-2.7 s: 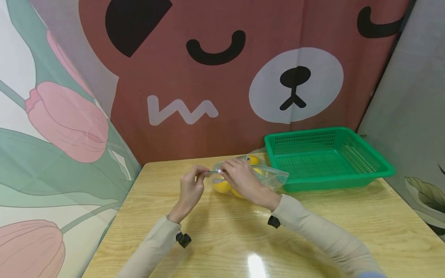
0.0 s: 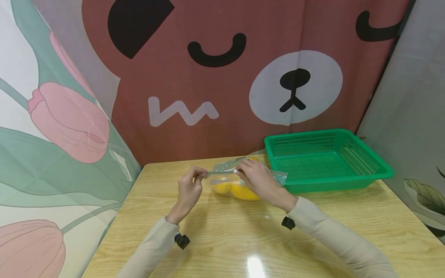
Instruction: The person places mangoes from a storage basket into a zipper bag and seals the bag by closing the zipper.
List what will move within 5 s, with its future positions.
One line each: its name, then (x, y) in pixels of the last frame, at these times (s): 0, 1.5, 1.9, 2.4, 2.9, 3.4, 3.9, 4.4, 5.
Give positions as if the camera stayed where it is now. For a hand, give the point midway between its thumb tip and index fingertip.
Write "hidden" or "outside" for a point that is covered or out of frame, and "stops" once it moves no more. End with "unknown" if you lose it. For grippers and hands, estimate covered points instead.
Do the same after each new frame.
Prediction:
right hand: (237, 173) (244, 172) (248, 172) (251, 173) (254, 171) (257, 171) (261, 171) (264, 170) (268, 170)

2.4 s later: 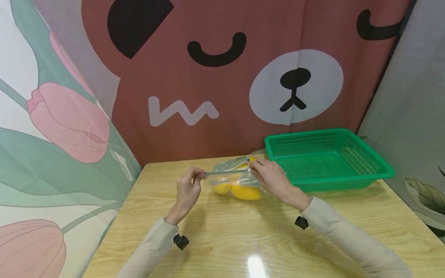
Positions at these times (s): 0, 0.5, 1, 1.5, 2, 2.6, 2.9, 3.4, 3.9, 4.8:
right hand: (251, 173) (254, 171) (257, 171) (261, 170) (264, 170) (268, 170) (271, 171) (274, 170) (276, 171) (280, 171)

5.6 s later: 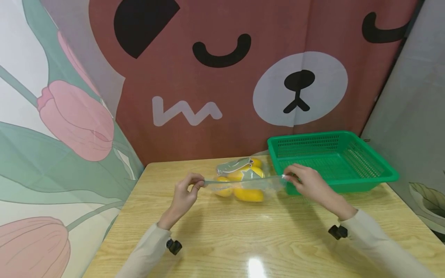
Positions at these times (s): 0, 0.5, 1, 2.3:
clear zipper bag of mangoes: (245, 182) (244, 184) (244, 186) (243, 194)
left hand: (205, 181) (206, 187) (209, 194) (217, 209)
right hand: (286, 178) (287, 187) (290, 198) (290, 229)

